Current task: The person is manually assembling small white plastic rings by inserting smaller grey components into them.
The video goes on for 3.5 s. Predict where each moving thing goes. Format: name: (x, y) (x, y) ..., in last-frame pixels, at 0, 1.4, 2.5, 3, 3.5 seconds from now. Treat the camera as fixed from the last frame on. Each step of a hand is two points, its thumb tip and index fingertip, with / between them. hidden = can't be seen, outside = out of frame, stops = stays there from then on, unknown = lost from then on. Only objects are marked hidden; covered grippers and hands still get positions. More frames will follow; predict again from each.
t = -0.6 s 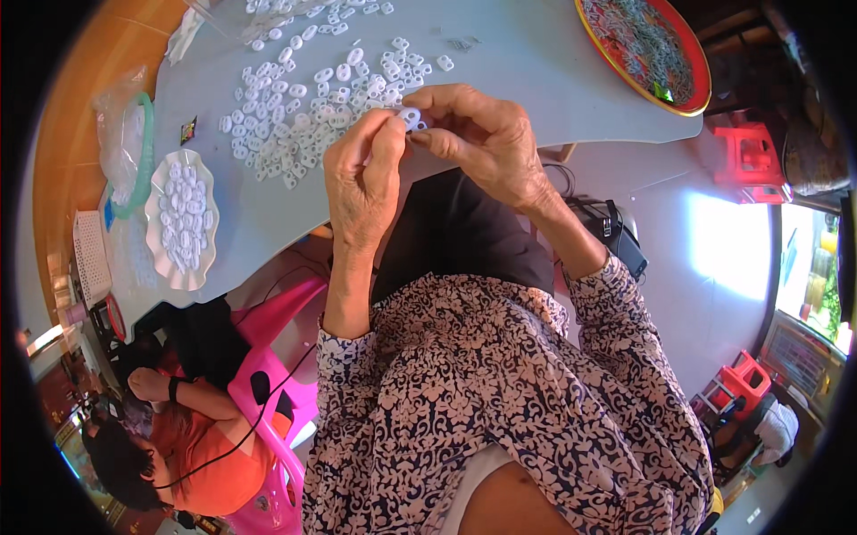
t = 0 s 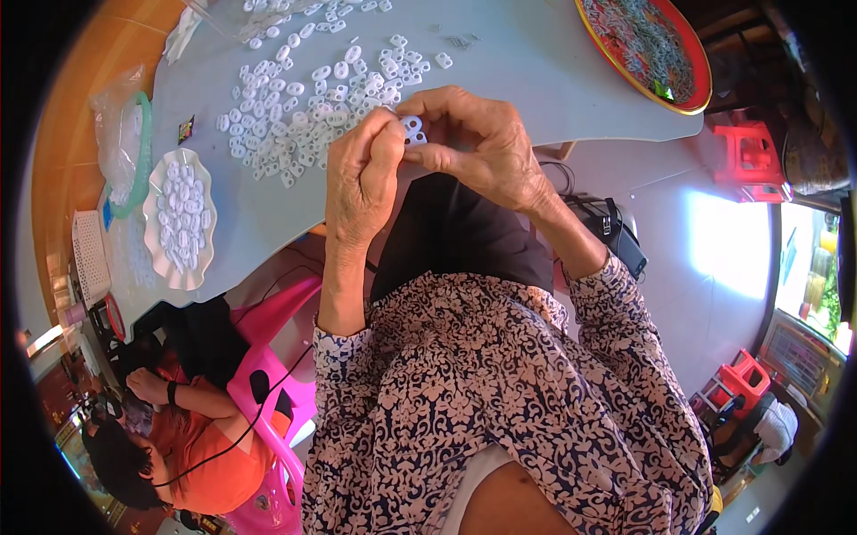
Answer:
left hand: (395, 121)/(392, 140) (395, 121)/(396, 142) (405, 131)/(410, 140) (408, 130)/(416, 140) unknown
right hand: (416, 150)/(406, 113) (419, 135)/(410, 115) (386, 26)/(377, 20) (375, 58)/(364, 49) (373, 56)/(357, 52)

